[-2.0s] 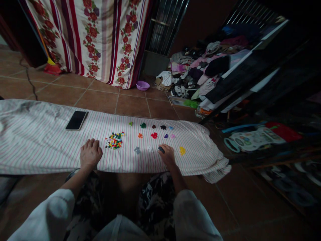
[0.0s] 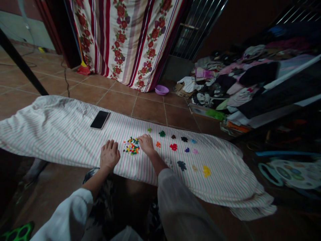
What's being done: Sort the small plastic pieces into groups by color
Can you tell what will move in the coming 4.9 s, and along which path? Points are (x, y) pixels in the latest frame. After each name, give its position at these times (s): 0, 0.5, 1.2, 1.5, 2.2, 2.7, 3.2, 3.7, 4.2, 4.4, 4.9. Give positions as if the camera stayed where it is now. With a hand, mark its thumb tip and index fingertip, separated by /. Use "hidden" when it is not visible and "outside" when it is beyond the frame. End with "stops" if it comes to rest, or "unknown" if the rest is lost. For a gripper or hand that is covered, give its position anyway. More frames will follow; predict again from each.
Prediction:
small dark gray plastic piece: hidden (138, 138) (142, 137) (146, 140) (176, 155) (183, 164) (183, 164) (182, 164) hidden hidden hidden
left hand: (117, 150)/(117, 144) (117, 150)/(117, 144) (116, 150)/(118, 144) (116, 150)/(118, 144) (116, 151)/(116, 144) (122, 165)/(120, 152) (123, 168)/(120, 154) (123, 170)/(121, 155) stops
right hand: (140, 139)/(137, 140) (139, 138)/(137, 139) (143, 137)/(142, 137) (146, 141)/(146, 141) (178, 158)/(175, 154) (185, 167)/(182, 163) (184, 167)/(181, 164) (184, 166)/(181, 163) (165, 156)/(160, 153) (153, 151)/(148, 149) (144, 145)/(140, 142)

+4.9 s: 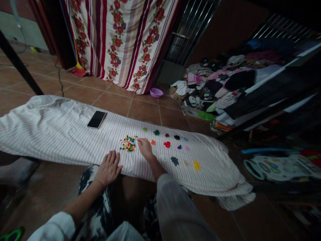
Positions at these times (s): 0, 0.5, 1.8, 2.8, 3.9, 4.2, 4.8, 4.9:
small dark gray plastic piece: hidden hidden (135, 138) (151, 148) (178, 160) (177, 160) stops
left hand: (121, 166)/(119, 154) (122, 166)/(119, 154) (121, 166)/(119, 154) (119, 159)/(119, 154) (119, 148)/(118, 142) stops
right hand: (140, 142)/(136, 141) (137, 141)/(133, 139) (136, 139)/(134, 139) (150, 149)/(151, 147) (180, 163)/(178, 160) (179, 162)/(176, 160) stops

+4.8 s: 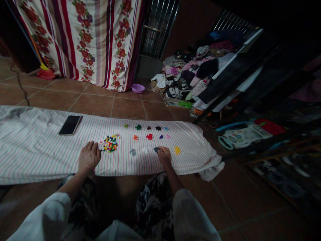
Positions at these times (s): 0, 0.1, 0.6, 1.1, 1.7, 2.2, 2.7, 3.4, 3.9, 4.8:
small dark gray plastic piece: hidden hidden hidden hidden hidden (112, 137) (114, 135) (117, 139) (134, 143) (157, 146)
left hand: (98, 150)/(98, 144) (99, 150)/(98, 144) (98, 149)/(98, 144) (97, 149)/(96, 150) (98, 149)/(97, 152) (99, 149)/(98, 154) (99, 149)/(98, 154) (98, 149)/(98, 154) (97, 150)/(97, 153) (95, 149)/(94, 148)
right hand: (160, 151)/(157, 149) (160, 151)/(157, 148) (149, 144)/(145, 142) (123, 142)/(118, 141) (115, 138)/(112, 138) (114, 138)/(112, 138) (115, 136)/(114, 136) (117, 140)/(116, 138) (136, 145)/(134, 142) (160, 148)/(157, 146)

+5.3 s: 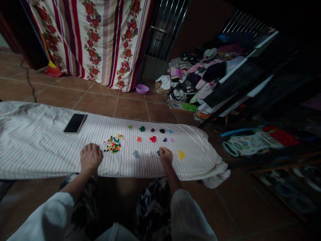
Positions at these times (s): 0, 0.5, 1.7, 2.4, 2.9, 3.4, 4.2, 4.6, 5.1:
left hand: (99, 149)/(97, 148) (99, 149)/(97, 148) (99, 149)/(98, 148) (91, 146)/(93, 146) (93, 149)/(95, 147) (94, 149)/(95, 147) (98, 147)/(97, 146) stops
right hand: (162, 151)/(159, 149) (163, 153)/(159, 150) (158, 150)/(157, 148) outside/(65, 226) (59, 231)/(72, 212) (69, 202)/(78, 197) (118, 138)/(114, 139) stops

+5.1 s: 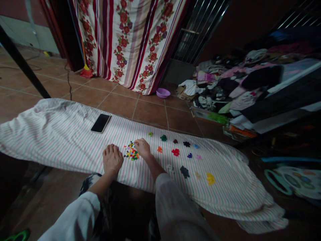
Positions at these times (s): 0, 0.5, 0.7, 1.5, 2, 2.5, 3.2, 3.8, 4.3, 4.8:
small purple plastic piece: (134, 143) (139, 144) (141, 146) (168, 154) (193, 159) (191, 157) (189, 155) (189, 157) hidden hidden
right hand: (136, 144)/(134, 143) (139, 144)/(138, 143) (142, 145)/(142, 145) (170, 153)/(169, 152) (195, 161)/(192, 160) (192, 161)/(190, 156) (188, 157)/(188, 154) (188, 159)/(188, 154) (190, 160)/(190, 155) (182, 156)/(177, 153)

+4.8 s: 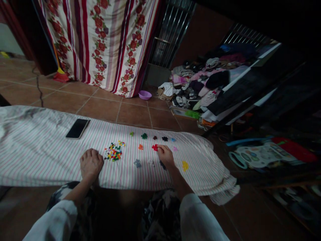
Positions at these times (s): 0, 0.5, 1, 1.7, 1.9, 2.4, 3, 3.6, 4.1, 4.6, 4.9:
small dark brown plastic piece: hidden hidden hidden (116, 145) (116, 144) (129, 140) (149, 135) (148, 136) hidden hidden hidden
right hand: (159, 149)/(156, 147) (124, 150)/(120, 149) (119, 148)/(115, 147) (117, 147)/(116, 147) (118, 145)/(116, 145) (130, 142)/(128, 141) (149, 136)/(147, 135) (149, 136)/(147, 136) (129, 141)/(125, 141) (121, 149)/(117, 149) (120, 146)/(118, 149)

